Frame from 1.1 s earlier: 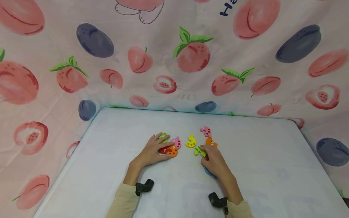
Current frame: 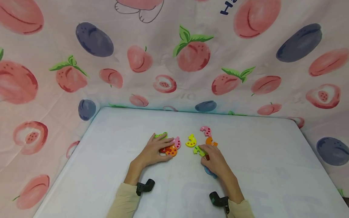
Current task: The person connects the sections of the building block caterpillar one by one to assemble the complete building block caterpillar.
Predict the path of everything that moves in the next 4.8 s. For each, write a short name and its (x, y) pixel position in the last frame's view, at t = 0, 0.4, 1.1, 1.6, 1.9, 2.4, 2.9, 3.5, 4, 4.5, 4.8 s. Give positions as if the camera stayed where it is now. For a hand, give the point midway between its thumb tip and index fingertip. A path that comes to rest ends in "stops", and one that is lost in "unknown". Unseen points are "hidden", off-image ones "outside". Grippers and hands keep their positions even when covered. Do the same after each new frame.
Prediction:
lime green caterpillar segment: (199, 151) (199, 149) (185, 144) (180, 138) stops
right hand: (201, 152) (199, 150) (186, 145) (180, 138) (180, 138) (180, 141) (188, 142) (219, 151) (219, 156) (209, 167) (205, 169)

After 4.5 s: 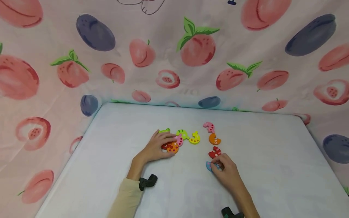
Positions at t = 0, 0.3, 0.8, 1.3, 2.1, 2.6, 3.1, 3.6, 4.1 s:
blue caterpillar segment: (213, 166) (213, 167) (212, 167) (211, 167) (205, 169) (205, 168) (206, 168) (203, 166) (189, 152)
right hand: (212, 164) (209, 166) (207, 166) (206, 165) (201, 169) (201, 169) (201, 169) (198, 165) (186, 150)

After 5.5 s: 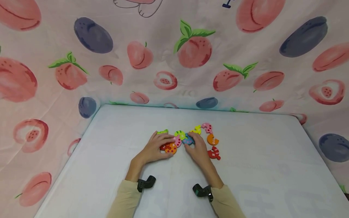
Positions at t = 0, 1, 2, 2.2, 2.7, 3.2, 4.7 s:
right hand: (186, 138) (187, 138) (187, 139) (187, 139) (187, 139) (193, 136) (197, 130)

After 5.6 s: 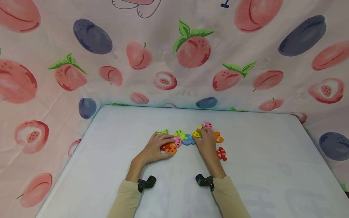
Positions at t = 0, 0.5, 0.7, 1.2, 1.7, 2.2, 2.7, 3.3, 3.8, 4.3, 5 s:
yellow dotted caterpillar segment: (197, 133) (197, 134) (195, 140) (195, 144) stops
right hand: (196, 133) (196, 134) (194, 138) (194, 141) stops

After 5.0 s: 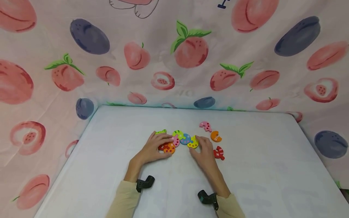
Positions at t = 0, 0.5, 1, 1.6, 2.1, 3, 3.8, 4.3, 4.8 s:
red caterpillar segment: (219, 153) (218, 152) (218, 152) (218, 152) (217, 151) (211, 139) (197, 132) (196, 134) (195, 135)
right hand: (194, 142) (214, 145) (217, 149) (217, 150) (215, 148) (208, 137) (196, 128) stops

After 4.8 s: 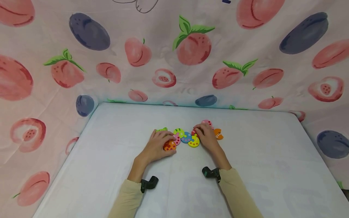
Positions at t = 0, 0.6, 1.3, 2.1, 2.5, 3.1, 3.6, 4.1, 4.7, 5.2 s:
pink dotted caterpillar segment: (207, 123) (207, 123) (207, 123) (207, 125) (207, 125) (205, 126) (204, 127) stops
left hand: (177, 145) (176, 145) (177, 145) (193, 143) (195, 145) stops
right hand: (195, 128) (196, 129) (195, 130) (206, 126) (206, 126) (204, 127) (202, 127) (201, 129) stops

